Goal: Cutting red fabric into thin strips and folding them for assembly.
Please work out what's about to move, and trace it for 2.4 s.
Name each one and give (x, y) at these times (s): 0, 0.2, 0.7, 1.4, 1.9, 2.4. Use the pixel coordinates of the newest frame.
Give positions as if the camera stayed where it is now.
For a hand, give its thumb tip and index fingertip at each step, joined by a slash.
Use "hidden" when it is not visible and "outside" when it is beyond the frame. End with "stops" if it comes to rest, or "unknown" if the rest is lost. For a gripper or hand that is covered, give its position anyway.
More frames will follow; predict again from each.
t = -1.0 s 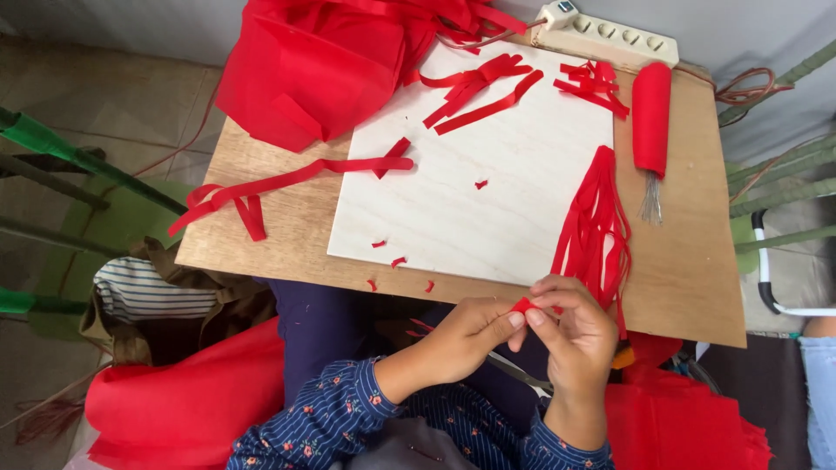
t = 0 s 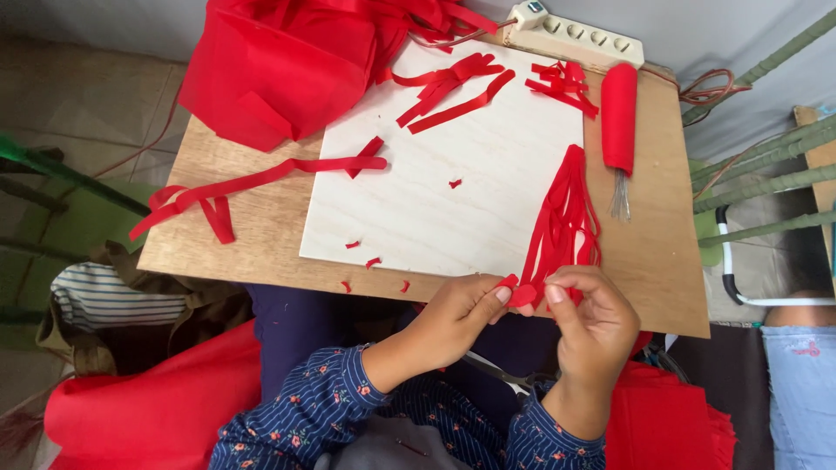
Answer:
thin red fabric strip: (525, 295) (523, 295) (440, 416) (506, 313) (499, 307) (505, 310)
left hand: (509, 286)/(503, 322) (507, 290)/(520, 314) (489, 275)/(518, 289) (512, 308)/(518, 324) (507, 295)/(515, 308) (509, 299)/(520, 312)
right hand: (548, 284)/(551, 284) (536, 293)/(533, 281) (505, 440)/(495, 444) (519, 296)/(530, 294) (516, 297)/(529, 294) (527, 289)/(551, 277)

